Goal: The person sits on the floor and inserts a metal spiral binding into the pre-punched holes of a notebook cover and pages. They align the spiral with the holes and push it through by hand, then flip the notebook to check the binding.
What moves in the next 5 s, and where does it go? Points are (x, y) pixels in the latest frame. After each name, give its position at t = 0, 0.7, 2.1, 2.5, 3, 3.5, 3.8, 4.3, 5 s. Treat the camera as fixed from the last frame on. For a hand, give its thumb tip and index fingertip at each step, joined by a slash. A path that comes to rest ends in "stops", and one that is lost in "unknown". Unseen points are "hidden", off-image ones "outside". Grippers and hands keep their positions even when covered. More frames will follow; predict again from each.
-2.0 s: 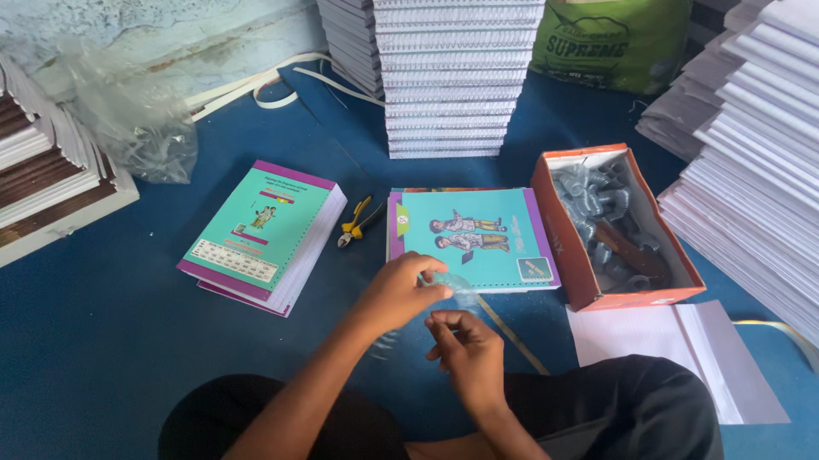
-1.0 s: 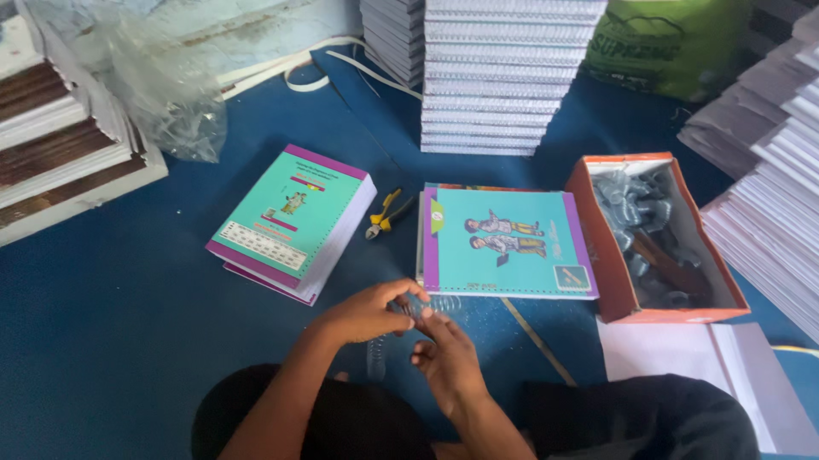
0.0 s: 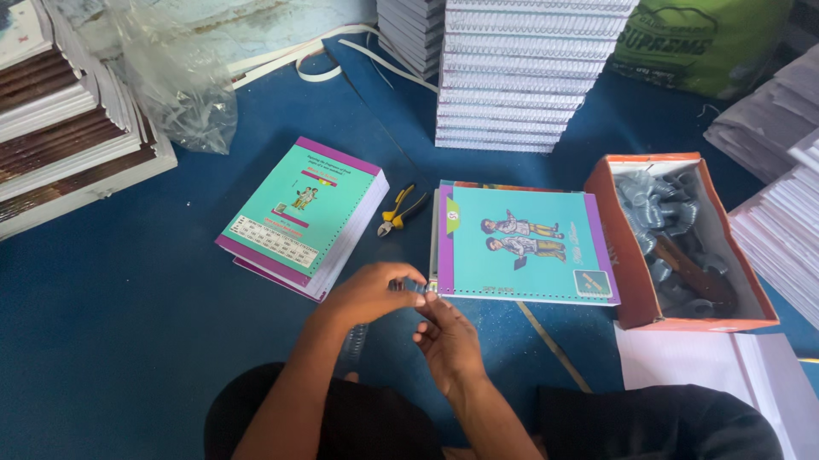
clear spiral binding coil: (386, 294) (390, 293) (402, 315) (402, 321) (397, 308) (396, 309) (390, 306) stops
left hand: (423, 299)/(423, 284) (421, 300)/(418, 291) (443, 277)/(441, 294) (440, 274)/(440, 291) (422, 291)/(424, 283) (432, 285)/(423, 290) (420, 288)/(420, 294) (432, 305)/(422, 287) (422, 303)/(422, 290)
right hand: (431, 293)/(424, 303) (439, 293)/(426, 301) (448, 290)/(423, 301) (448, 284)/(427, 312) (444, 290)/(434, 301) (441, 288)/(433, 296) (441, 289)/(430, 293) (453, 291)/(428, 301) (451, 285)/(430, 300)

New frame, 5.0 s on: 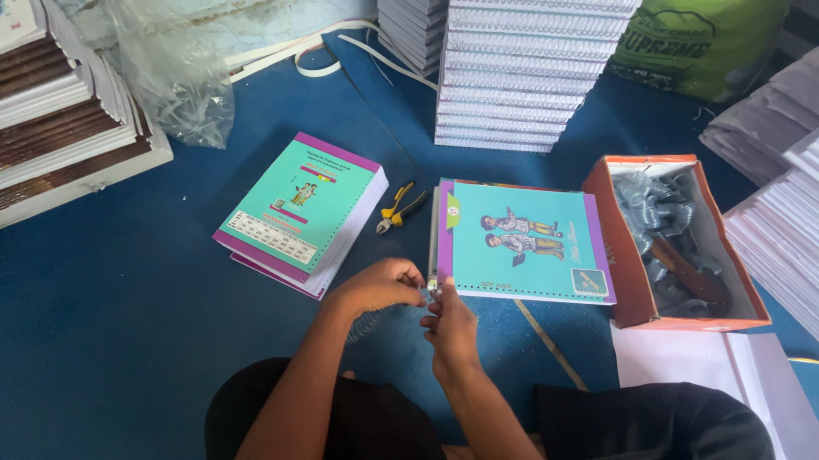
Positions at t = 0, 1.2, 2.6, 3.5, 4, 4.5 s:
left hand: (421, 300)/(421, 288) (419, 270)/(406, 280) (424, 271)/(414, 289) (426, 281)/(414, 296) stops
right hand: (450, 283)/(429, 297) (437, 293)/(431, 294) (442, 294)/(441, 284) (458, 290)/(439, 288) (457, 291)/(442, 286) (453, 292)/(444, 294)

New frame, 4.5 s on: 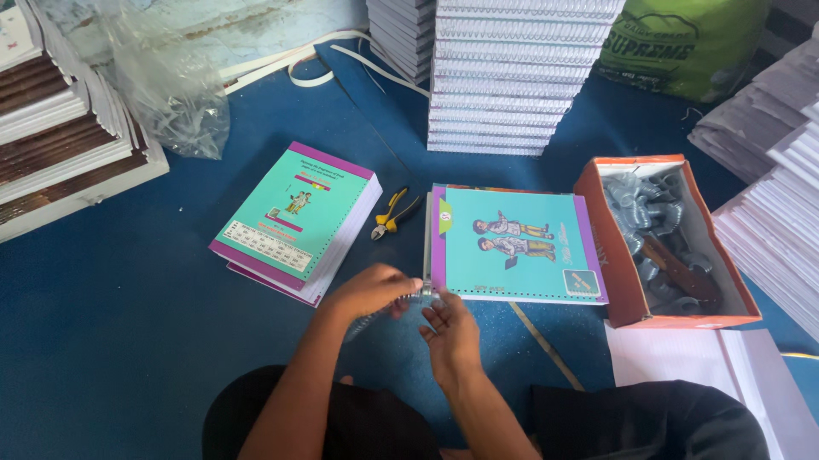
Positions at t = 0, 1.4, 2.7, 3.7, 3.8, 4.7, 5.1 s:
left hand: (422, 282)/(413, 298) (423, 284)/(410, 301) (422, 306)/(412, 297) (423, 276)/(409, 304) (425, 292)/(410, 291) (425, 302)/(412, 298) (425, 295)/(413, 309)
right hand: (447, 292)/(439, 295) (454, 293)/(447, 286) (467, 289)/(446, 292) (456, 290)/(451, 284) (456, 284)/(455, 291) (455, 288)/(444, 293) (474, 290)/(454, 290)

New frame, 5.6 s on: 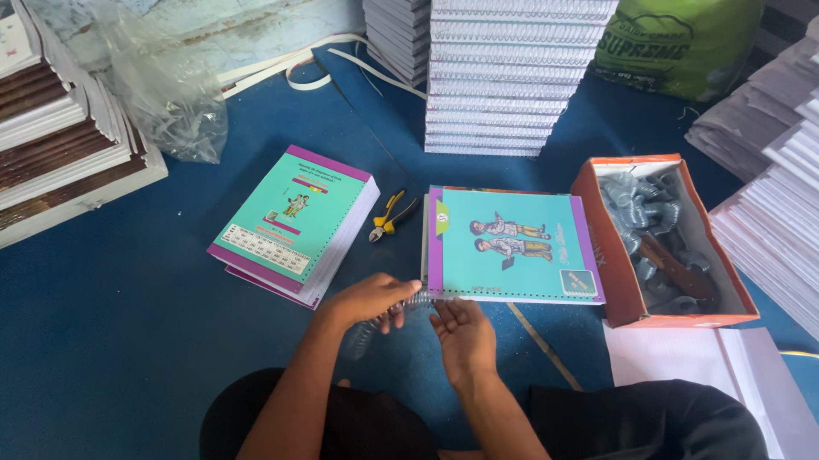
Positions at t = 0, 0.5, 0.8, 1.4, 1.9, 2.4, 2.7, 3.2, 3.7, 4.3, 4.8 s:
clear spiral binding coil: (397, 308) (396, 310) (400, 312) (402, 308) (408, 303) (410, 304) (407, 309) (412, 304) (414, 309) (417, 305) (417, 302)
left hand: (422, 284)/(410, 312) (422, 286)/(412, 312) (425, 311)/(415, 303) (421, 312)/(416, 299) (427, 319)/(419, 296) (423, 307)/(415, 304) (426, 298)/(413, 298) (426, 316)/(415, 295) (423, 305)/(418, 310) (422, 323)/(419, 306) (427, 307)/(420, 307)
right hand: (463, 294)/(449, 288) (475, 296)/(454, 291) (473, 290)/(448, 295) (470, 290)/(451, 300) (458, 285)/(450, 296) (453, 283)/(446, 295) (459, 288)/(446, 292) (473, 295)/(453, 295) (480, 287)/(455, 302) (463, 284)/(455, 304) (459, 287)/(457, 296)

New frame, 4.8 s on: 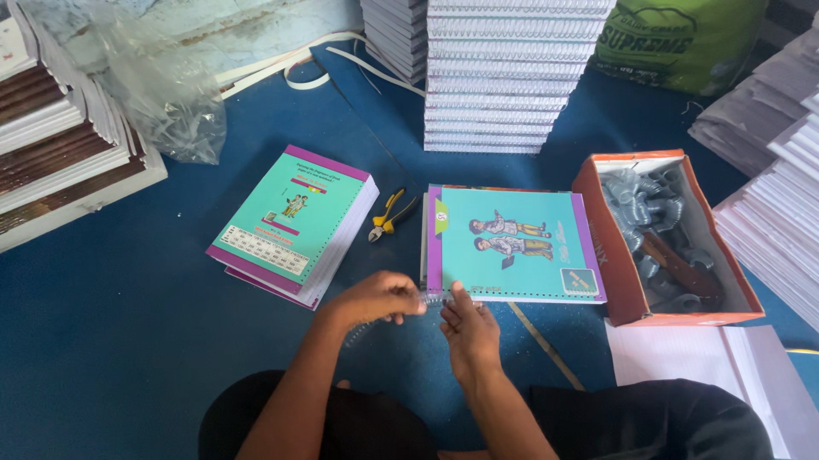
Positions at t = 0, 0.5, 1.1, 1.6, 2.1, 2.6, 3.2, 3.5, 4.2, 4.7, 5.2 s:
left hand: (425, 307)/(418, 307) (422, 314)/(414, 299) (423, 315)/(416, 299) (424, 319)/(417, 306) (423, 310)/(417, 303) (421, 293)/(414, 313) (425, 301)/(417, 306) (426, 314)/(415, 294) (424, 295)/(413, 307) (419, 323)/(419, 292) (421, 287)/(418, 298)
right hand: (458, 287)/(456, 296) (455, 287)/(455, 294) (483, 285)/(461, 302) (482, 284)/(458, 301) (484, 295)/(461, 290) (480, 289)/(462, 288) (454, 292)/(453, 284) (458, 283)/(455, 295) (466, 283)/(459, 294) (491, 290)/(468, 294) (465, 290)/(461, 282)

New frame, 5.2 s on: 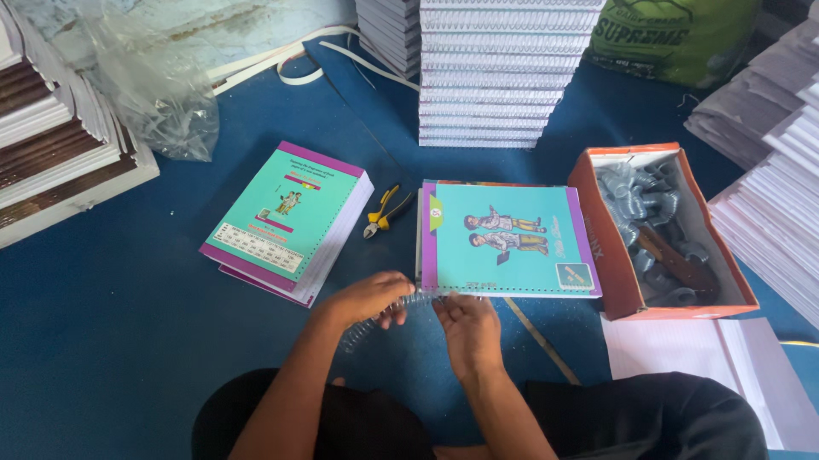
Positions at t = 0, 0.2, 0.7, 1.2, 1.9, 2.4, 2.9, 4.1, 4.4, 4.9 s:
left hand: (414, 287)/(412, 298) (422, 312)/(414, 292) (418, 312)/(409, 298) (420, 319)/(414, 299) (420, 313)/(413, 300) (417, 312)/(415, 295) (420, 316)/(414, 294) (416, 288)/(415, 306) (420, 308)/(417, 299) (419, 320)/(416, 297)
right hand: (459, 288)/(455, 281) (458, 286)/(456, 292) (454, 287)/(451, 293) (454, 286)/(451, 294) (491, 290)/(470, 285) (488, 286)/(471, 293) (461, 287)/(458, 293) (461, 293)/(459, 289) (464, 285)/(456, 294) (498, 287)/(471, 300)

